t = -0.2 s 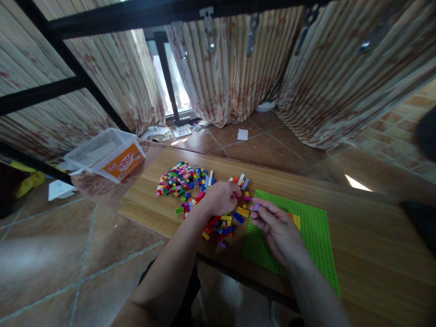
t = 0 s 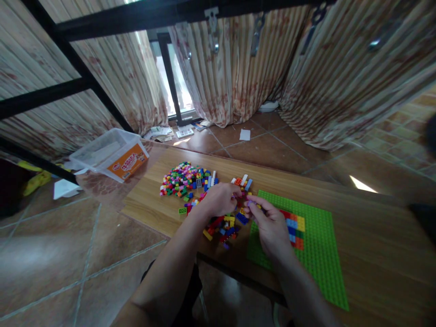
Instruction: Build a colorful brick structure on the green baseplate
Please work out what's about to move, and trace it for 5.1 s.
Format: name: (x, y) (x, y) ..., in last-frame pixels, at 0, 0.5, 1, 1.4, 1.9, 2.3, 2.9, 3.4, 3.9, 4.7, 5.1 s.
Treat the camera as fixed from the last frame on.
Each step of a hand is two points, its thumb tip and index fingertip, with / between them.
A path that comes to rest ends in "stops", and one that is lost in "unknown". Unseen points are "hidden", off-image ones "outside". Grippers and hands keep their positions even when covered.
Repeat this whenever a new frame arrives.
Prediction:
small light purple brick: (247, 203) (241, 196) (252, 199) (259, 202) (271, 216) (278, 218) (280, 218) (280, 219) stops
left hand: (232, 199)/(241, 199) (230, 196)/(235, 199) (242, 195)/(251, 196) (262, 209)/(267, 203) (269, 219)/(275, 219) (277, 223)/(285, 221) (281, 225)/(288, 215) (274, 217)/(286, 210) (279, 217)/(286, 209) (280, 222)/(283, 223) (281, 218)/(286, 223)
right hand: (248, 202)/(247, 198) (243, 197)/(242, 191) (253, 200)/(254, 193) (261, 202)/(263, 196) (313, 200)/(311, 200) (315, 201)/(315, 201) (316, 203)/(315, 202) (316, 203)/(314, 203) (313, 203)/(311, 203) stops

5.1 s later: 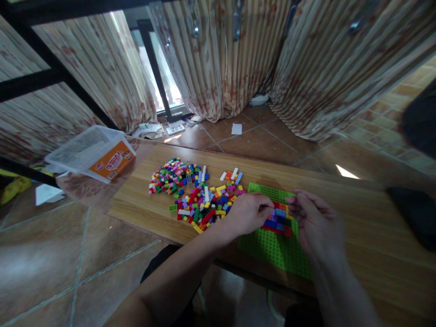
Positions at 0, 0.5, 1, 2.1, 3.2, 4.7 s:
left hand: (271, 209)/(275, 213) (274, 208)/(273, 208) (274, 207)/(275, 207) (227, 198)/(238, 199) (237, 187)/(237, 192) (267, 209)/(267, 207)

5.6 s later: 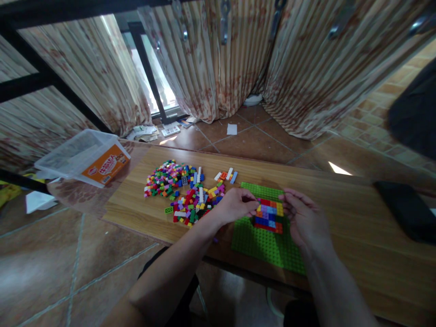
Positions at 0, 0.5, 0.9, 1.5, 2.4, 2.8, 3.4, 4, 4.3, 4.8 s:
long dark blue brick: (227, 211) (227, 211) (227, 211) (227, 211) (227, 211) (227, 211) (227, 211) (228, 209) (236, 198) (257, 207)
left hand: (259, 205)/(258, 206) (261, 212)/(257, 206) (259, 203)/(258, 207) (261, 205)/(259, 208) (260, 205)/(258, 205) (259, 199)/(257, 204) (226, 192)/(230, 193) (226, 214)/(231, 212) (239, 205)/(241, 203) (256, 209)/(259, 211)

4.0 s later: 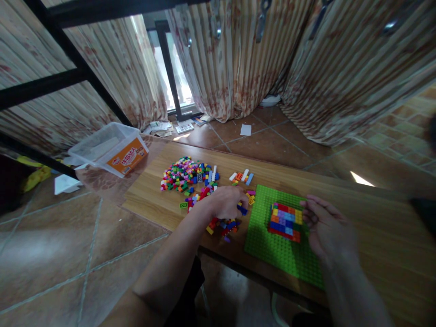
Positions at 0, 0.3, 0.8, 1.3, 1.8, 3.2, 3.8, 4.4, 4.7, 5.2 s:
long dark blue brick: (243, 210) (253, 199) (274, 211) (280, 219) stops
left hand: (240, 215)/(244, 213) (256, 207)/(258, 205) (273, 212)/(276, 215) (276, 221)/(277, 212) (279, 220)/(275, 208) (279, 219)/(276, 207) (277, 216)/(276, 207) (277, 215)/(276, 207) (277, 216)/(275, 207) (275, 208)/(276, 211)
right hand: (305, 201)/(308, 198) (307, 200)/(310, 198) (310, 199)/(310, 197) (306, 200)/(305, 199) (304, 200)/(303, 199) (287, 221)/(282, 219) (290, 213)/(296, 203) (286, 211)/(289, 206) stops

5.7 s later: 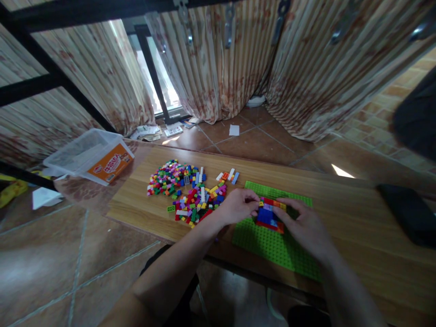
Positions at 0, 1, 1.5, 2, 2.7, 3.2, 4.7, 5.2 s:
left hand: (260, 205)/(262, 207) (260, 200)/(260, 207) (260, 202)/(260, 205) (258, 199)/(261, 206) (259, 202)/(262, 209) (263, 203)/(262, 205) (231, 177)/(232, 185) (212, 167)/(214, 173)
right hand: (274, 206)/(274, 203) (274, 206)/(274, 204) (274, 206)/(275, 203) (274, 206)/(274, 203) (273, 206)/(274, 203) (272, 207)/(273, 204) (271, 224)/(270, 196) (255, 214)/(252, 200)

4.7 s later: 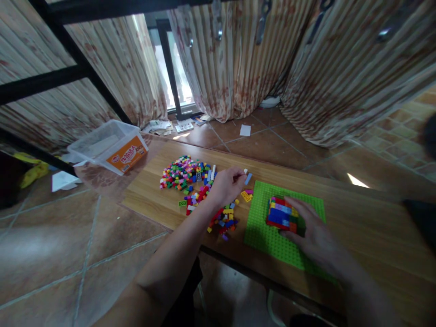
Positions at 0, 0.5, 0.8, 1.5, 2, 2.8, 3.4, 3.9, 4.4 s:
long red brick: (215, 217) (215, 217) (215, 217) (222, 206) (289, 205) (300, 212) (298, 223) (289, 223) hidden
left hand: (245, 177)/(245, 184) (227, 165)/(228, 171) (223, 164)/(224, 171) (224, 165)/(225, 172) (269, 197)/(265, 200) (275, 202)/(276, 206) (275, 206)/(277, 209) stops
right hand: (283, 228)/(284, 200) (269, 216)/(267, 202) (223, 226)/(220, 209) (225, 208)/(221, 204) (283, 207)/(284, 202) (305, 218)/(303, 213) (291, 222)/(293, 221) (278, 225)/(284, 220) unknown

